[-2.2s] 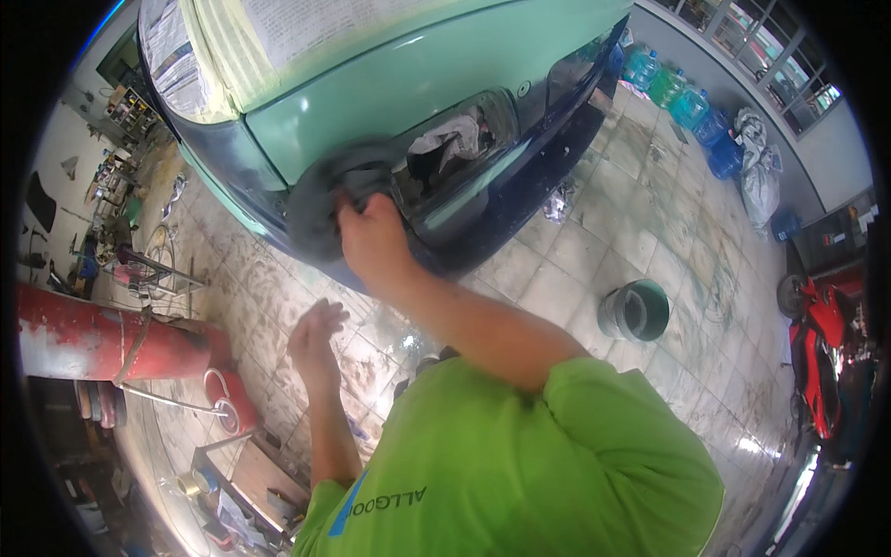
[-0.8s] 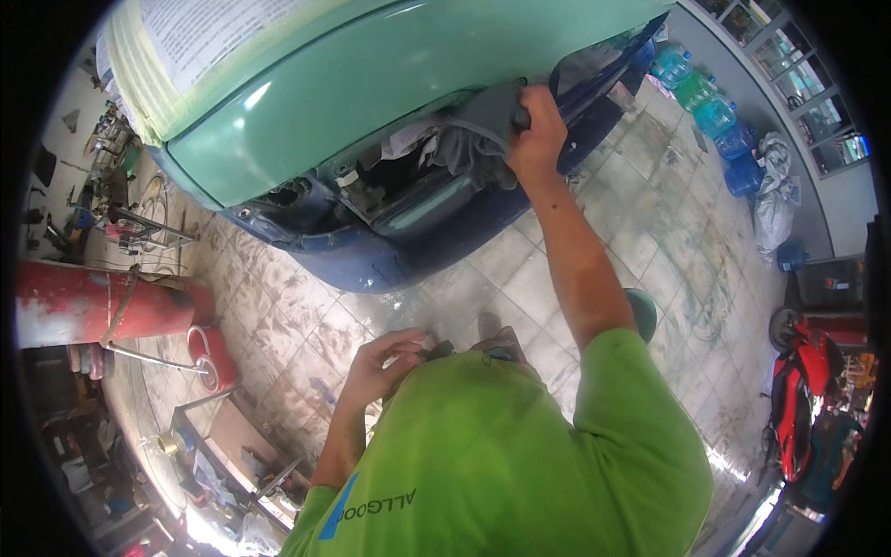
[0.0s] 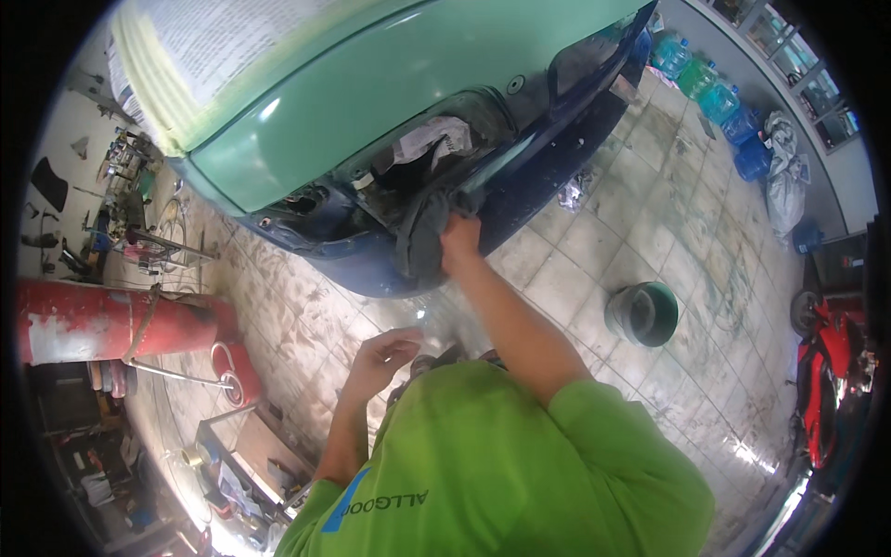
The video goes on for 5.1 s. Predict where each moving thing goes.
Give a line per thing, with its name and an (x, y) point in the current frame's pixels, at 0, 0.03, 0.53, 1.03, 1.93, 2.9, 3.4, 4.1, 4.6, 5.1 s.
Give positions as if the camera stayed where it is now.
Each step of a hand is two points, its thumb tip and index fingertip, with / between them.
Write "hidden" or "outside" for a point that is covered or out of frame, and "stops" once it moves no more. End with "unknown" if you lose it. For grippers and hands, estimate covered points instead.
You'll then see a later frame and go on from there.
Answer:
dark grey cloth rag: (425, 231) (417, 236) (409, 367) (362, 250) (418, 224) (446, 227) (417, 251) (524, 204) (539, 204) (570, 207)
dark sandpaper piece: hidden hidden hidden hidden (641, 314) (641, 314) (641, 314) (641, 314) (659, 310) (678, 305)
left hand: (412, 353)/(417, 332) (408, 353)/(413, 333) (386, 337)/(387, 324) (335, 286)/(329, 270) (374, 366)/(376, 361) (372, 384)/(373, 382) (364, 307)/(396, 288) (525, 214)/(522, 195) (539, 213)/(540, 197) (559, 214)/(560, 196)
right hand: (447, 205)/(446, 198) (440, 209)/(439, 202) (398, 346)/(397, 333) (386, 284)/(379, 251) (391, 226)/(404, 210) (453, 192)/(442, 200) (394, 258)/(398, 274) (615, 328)/(613, 332) (621, 308)/(621, 310) (678, 293)/(676, 296)

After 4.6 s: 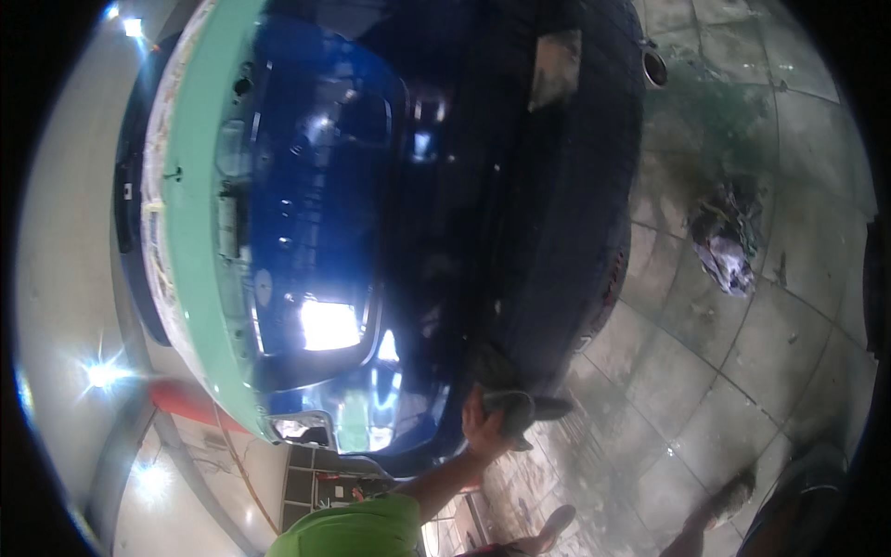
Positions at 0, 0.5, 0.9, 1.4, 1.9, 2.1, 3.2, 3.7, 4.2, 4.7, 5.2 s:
dark grey cloth rag: (512, 408) (501, 433) (214, 321) (212, 253) (187, 169) (188, 176) (180, 167) (185, 182) (185, 179) (188, 192) (180, 170)
left hand: (521, 419)/(507, 401) (479, 445)/(482, 418) (223, 330)/(198, 332) (193, 272)/(201, 264) (159, 175)/(171, 184) (166, 183)/(171, 190) (159, 169)/(173, 182) (163, 183)/(174, 199) (160, 181)/(176, 198) (169, 197)/(168, 210) (156, 172)/(171, 188)

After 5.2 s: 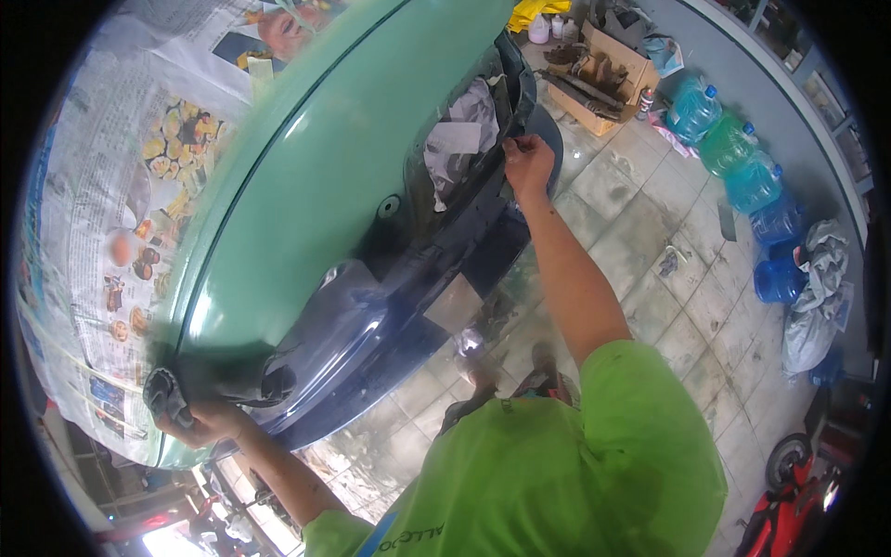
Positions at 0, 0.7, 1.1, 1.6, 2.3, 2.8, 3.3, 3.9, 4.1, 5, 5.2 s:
dark grey cloth rag: (198, 384) (202, 379) (200, 376) (209, 389) (217, 400) (368, 426) (533, 375) (565, 369) (582, 363) (467, 175) (509, 49)
dark sandpaper piece: (511, 150) (410, 253) (411, 238) (445, 112) (425, 188) hidden hidden hidden hidden (714, 144) (696, 137)
left hand: (178, 406)/(164, 385) (175, 399)/(160, 390) (169, 393)/(158, 392) (171, 405)/(166, 413) (185, 427)/(175, 434) (354, 465)/(321, 472) (528, 415)/(504, 424) (574, 404)/(554, 412) (582, 384)/(561, 385) (393, 80)/(320, 99) outside
right hand: (510, 144)/(515, 149) (411, 215)/(411, 220) (403, 182)/(402, 189) (448, 135)/(450, 127) (437, 160)/(451, 148) (427, 142)/(444, 131) (409, 115)/(413, 112) (439, 73)/(447, 63) (421, 80)/(430, 70) (698, 138)/(702, 136) (678, 129)/(679, 126)

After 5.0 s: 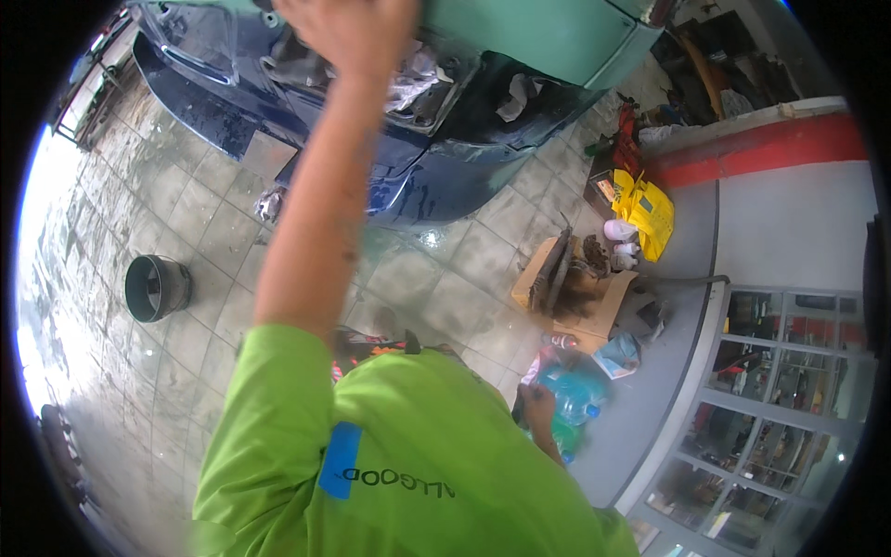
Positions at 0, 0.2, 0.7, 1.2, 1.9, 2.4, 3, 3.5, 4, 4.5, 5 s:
dark grey cloth rag: (299, 58) (494, 91) (447, 199) (284, 97) (411, 167) (281, 109) (388, 152) (396, 188) (320, 284) (281, 270) (311, 233)
dark sandpaper piece: (521, 407) (521, 384) (523, 385) (531, 359) (514, 358) (511, 353) (507, 346) (510, 244) (477, 164) (474, 173) (511, 177)
left hand: outside (572, 91)/(592, 45) (419, 208)/(422, 173) (291, 99)/(272, 83) (443, 172)/(401, 155) (286, 105)/(268, 105) (412, 152)/(376, 151) (384, 183)/(381, 171) (314, 276)/(307, 264) (280, 267)/(276, 256) (311, 242)/(307, 232)
right hand: (520, 386)/(525, 392) (523, 362)/(529, 365) (532, 360)/(531, 358) (535, 338)/(538, 334) (513, 342)/(512, 339) (537, 393)/(533, 393) (511, 348)/(504, 343) (512, 220)/(522, 228) (460, 152)/(466, 165) (479, 158)/(485, 166) (494, 156)/(500, 171)

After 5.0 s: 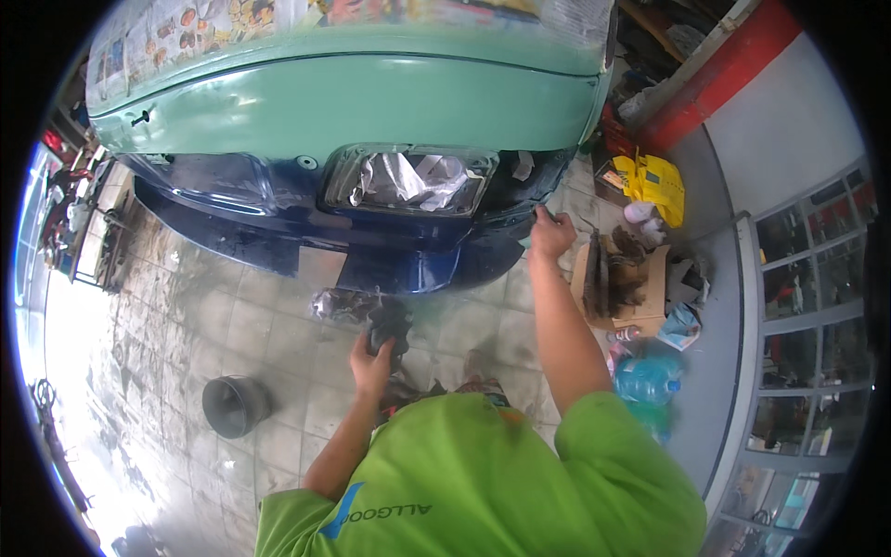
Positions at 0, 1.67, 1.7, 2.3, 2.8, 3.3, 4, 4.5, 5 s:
dark grey cloth rag: (387, 329) (476, 228) (475, 230) (506, 117) (555, 134) (548, 252) (326, 239) (185, 197) (155, 185)
dark sandpaper piece: (540, 220) (558, 302) (562, 305) (571, 301) (570, 232) (627, 257) (397, 185) (499, 245) (510, 269)
left hand: (391, 336)/(382, 328) (474, 251)/(475, 226) (475, 251)/(473, 227) (495, 117)/(504, 76) (544, 173)/(577, 119) (547, 224)/(542, 211) (305, 193)/(292, 178) (146, 105)/(146, 100) (144, 102)/(144, 101)
right hand: (519, 207)/(529, 218) (557, 284)/(553, 284) (562, 286)/(557, 286) (575, 287)/(572, 284) (568, 238)/(563, 218) (610, 235)/(599, 184) (351, 156)/(356, 146) (474, 219)/(475, 217) (490, 246)/(485, 242)

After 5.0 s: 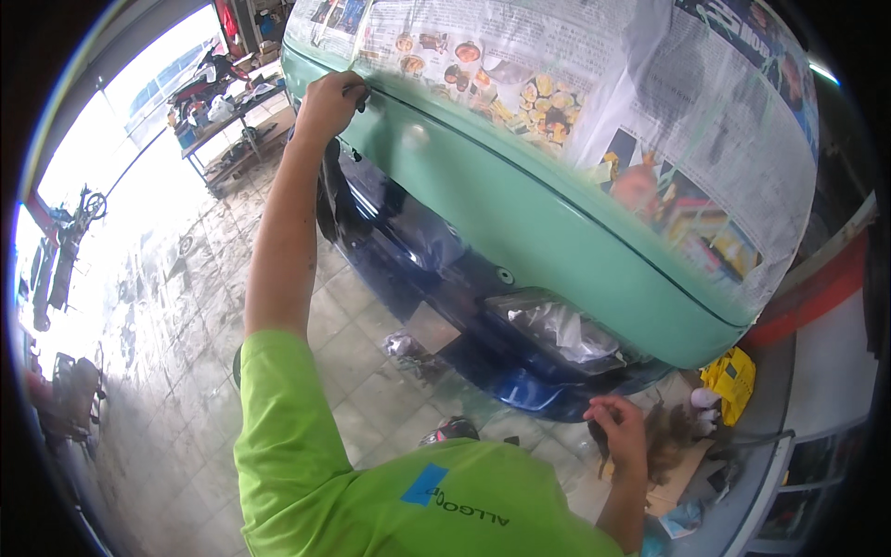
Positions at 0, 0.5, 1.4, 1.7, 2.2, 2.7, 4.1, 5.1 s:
dark grey cloth rag: (334, 174) (379, 227) (467, 274) (553, 332) (675, 382) (693, 404) (696, 414) (692, 394)
dark sandpaper piece: (599, 434) (576, 428) (568, 429) (582, 439) (623, 458) (635, 466) (684, 447) (727, 357)
left hand: (362, 86)/(361, 85) (367, 88)/(364, 79) (471, 148)/(469, 137) (556, 206)/(559, 197) (689, 300)/(698, 299) (716, 318)/(723, 314) (692, 417)/(690, 401) (703, 344)/(724, 331)
right hand: (595, 409)/(593, 403) (569, 406)/(566, 401) (552, 407)/(549, 404) (566, 419)/(564, 415) (612, 442)/(607, 440) (626, 451)/(619, 451) (692, 423)/(695, 412) (739, 317)/(736, 323)

